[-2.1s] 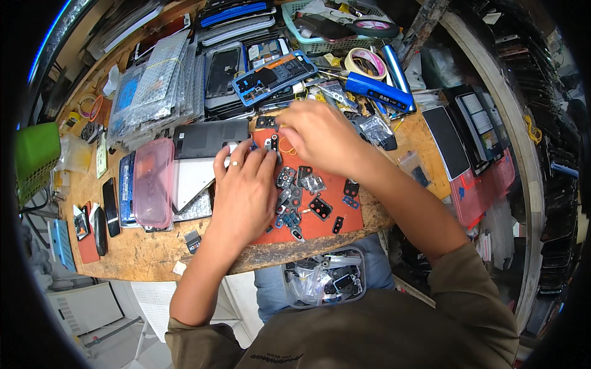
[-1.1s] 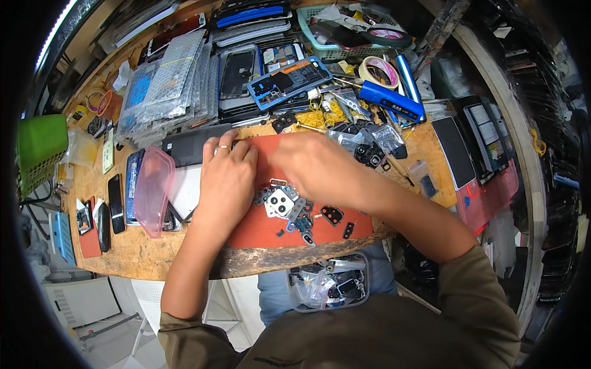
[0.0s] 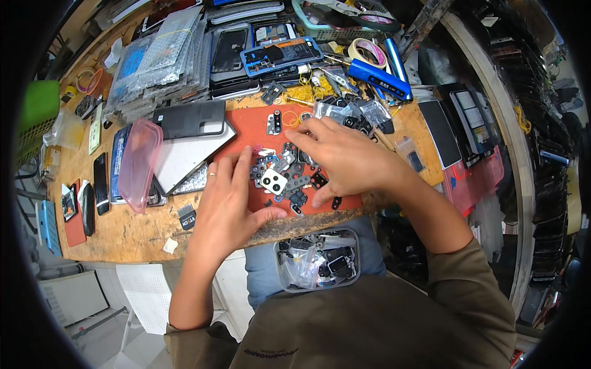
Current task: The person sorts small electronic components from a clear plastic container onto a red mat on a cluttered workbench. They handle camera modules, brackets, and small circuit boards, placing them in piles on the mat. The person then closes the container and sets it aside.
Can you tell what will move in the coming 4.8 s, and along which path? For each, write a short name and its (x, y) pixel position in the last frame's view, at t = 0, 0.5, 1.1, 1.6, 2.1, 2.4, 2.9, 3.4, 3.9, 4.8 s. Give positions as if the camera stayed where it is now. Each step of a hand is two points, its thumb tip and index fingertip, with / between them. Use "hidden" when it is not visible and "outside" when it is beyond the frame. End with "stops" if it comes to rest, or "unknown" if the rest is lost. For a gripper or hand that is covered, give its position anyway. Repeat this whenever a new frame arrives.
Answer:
bunch of camera lens covers: (284, 178) (294, 194) (293, 256) (299, 248) hidden hidden hidden hidden hidden hidden
bunch of small bagged parts: (353, 112) (353, 112) (353, 112) (353, 112) (353, 112) (353, 112) (353, 112) (348, 118) (337, 124) (305, 268)
left hand: (279, 215)/(247, 148) (282, 211)/(278, 166) (290, 260)/(286, 238) (295, 277)/(298, 254) (301, 277)/(290, 245) (292, 273)/(284, 242) (287, 270)/(279, 247) (324, 124)/(315, 92) (317, 138)/(312, 102) (296, 276)/(300, 242)
right hand: (314, 196)/(289, 129) (305, 201)/(292, 165) (313, 249)/(301, 237) (323, 267)/(307, 250) (306, 278)/(299, 246) (303, 272)/(297, 240) (335, 217)/(335, 193) (363, 135)/(376, 98) (340, 142)/(349, 106) (318, 268)/(309, 251)

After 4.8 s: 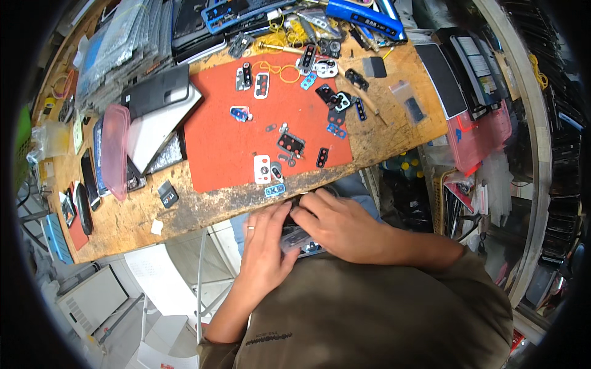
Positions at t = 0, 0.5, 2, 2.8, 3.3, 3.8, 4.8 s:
wooden-handled tool: (366, 100) (366, 100) (366, 100) (366, 100) (366, 100) (366, 100) (349, 35)
bunch of mixed lens covers and brackets: hidden hidden hidden (294, 120) (294, 120) (261, 134) (271, 156)
left hand: (289, 243)/(288, 206) (304, 239)/(286, 207) (290, 73)/(290, 56) (259, 46)/(250, 37) (266, 74)/(259, 66) (237, 135)/(234, 117) (329, 122)/(337, 110)
right hand: (311, 233)/(299, 216) (308, 242)/(297, 206) (316, 77)/(322, 63) (326, 56)/(335, 44) (316, 83)/(310, 75) (282, 121)/(271, 98) (359, 61)/(356, 53)

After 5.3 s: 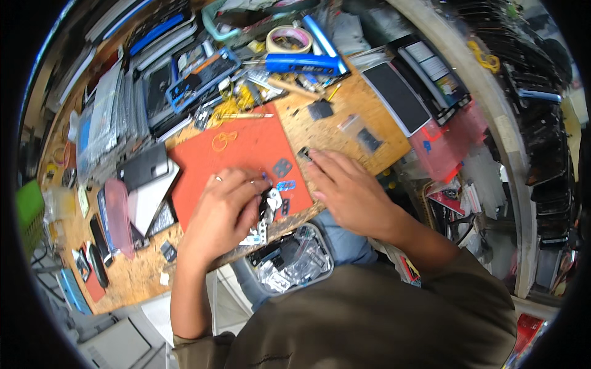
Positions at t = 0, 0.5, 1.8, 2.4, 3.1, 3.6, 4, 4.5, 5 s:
clear plastic parts container: (290, 260) (290, 260) (290, 260) (290, 260) (290, 260) (286, 255) (279, 256) stops
bunch of mixed lens covers and brackets: (266, 210) (251, 203) (254, 225) (276, 261) (283, 264) hidden hidden hidden hidden
black oblong lens frame: (306, 154) (310, 157) (310, 157) (310, 157) (310, 157) (310, 157) (310, 157) (319, 181) (326, 204)
blue lens cover: (286, 185) (286, 185) (286, 185) (286, 185) (286, 185) (286, 185) (271, 247) hidden hidden
left hand: (248, 200)/(258, 183) (240, 241)/(214, 209) (250, 234)/(244, 209) (264, 271)/(264, 260) (261, 278)/(263, 265) (277, 275)/(253, 252) (269, 273)/(256, 255) (239, 202)/(243, 180) (247, 223)/(252, 211)
right hand: (323, 190)/(313, 164) (349, 203)/(333, 189) (271, 234)/(255, 209) (290, 257)/(280, 255) (299, 251)/(280, 236) (307, 223)/(292, 203) (298, 254)/(280, 236) (317, 182)/(304, 163) (326, 206)/(319, 191)

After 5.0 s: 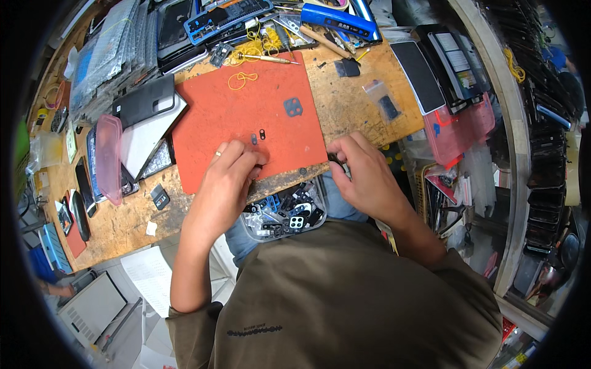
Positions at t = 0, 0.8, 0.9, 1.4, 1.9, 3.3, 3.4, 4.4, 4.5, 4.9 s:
clear plastic parts container: (283, 208) (283, 208) (283, 208) (283, 208) (283, 208) (283, 214) (283, 216) (290, 225) (290, 225) (291, 215)
black oblong lens frame: (337, 162) (315, 176) hidden hidden hidden hidden hidden hidden hidden hidden
left hand: (251, 172)/(259, 159) (270, 214)/(274, 207) (257, 192)/(261, 178) (261, 209)/(273, 180) (254, 169)/(252, 163) (257, 220)/(260, 212) (257, 225)/(258, 216) (263, 262)/(254, 261) (273, 262)/(260, 259) (274, 240)/(248, 232)
right hand: (334, 165)/(331, 148) (310, 186)/(305, 176) (307, 195)/(302, 184) (307, 158)/(300, 139) (288, 130)/(288, 119) (316, 188)/(313, 174) (321, 193)/(311, 174) (339, 206)/(335, 189) (331, 236)/(327, 224) (314, 260)/(316, 256)

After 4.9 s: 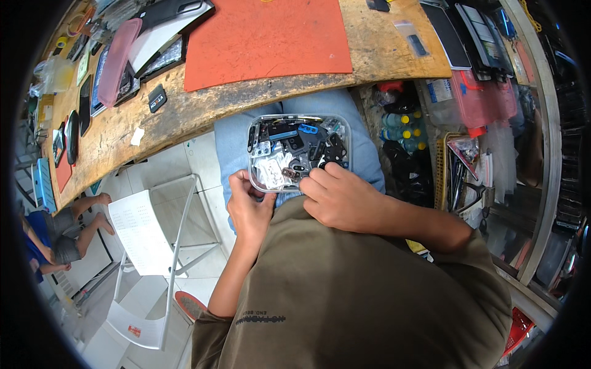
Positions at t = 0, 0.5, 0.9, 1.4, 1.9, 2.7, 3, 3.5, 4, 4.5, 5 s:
clear plastic parts container: (299, 154) (301, 154) (299, 154) (319, 140) (350, 151) (280, 157) (289, 164) (281, 165) (276, 18) (274, 9) (259, 6)
left hand: (275, 190)/(246, 174) (276, 188)/(248, 165) (280, 189)/(241, 151) (275, 188)/(256, 163) (242, 184)/(241, 176) (286, 175)/(270, 127) (281, 166)/(268, 132) (240, 161)/(240, 133) (267, 43)/outside (299, 68)/(267, 9) (294, 63)/outside
right hand: (319, 212)/(321, 206) (337, 159)/(327, 148) (320, 160)/(313, 147) (360, 112)/(353, 105) (388, 124)/(381, 116) (285, 192)/(286, 134) (296, 209)/(282, 141) (314, 209)/(268, 140) (292, 92)/(260, 4) (276, 93)/(269, 17) (275, 84)/(261, 10)

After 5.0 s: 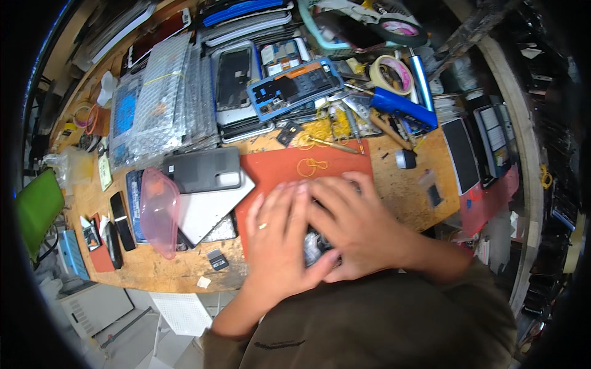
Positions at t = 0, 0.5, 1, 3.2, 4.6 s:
clear plastic parts container: (314, 232) (315, 231) (319, 223) (316, 232) (297, 261)
pink translucent lid: (160, 212) (160, 212) (160, 212) (317, 227) (267, 271)
left hand: (338, 255)/(303, 192) (320, 254)/(295, 190) (331, 256)/(292, 182) (302, 268)/(309, 200) (213, 236)/(231, 210)
right hand: (324, 267)/(307, 205) (316, 257)/(307, 190) (304, 256)/(291, 198) (337, 257)/(316, 189) (342, 324)/(371, 279)

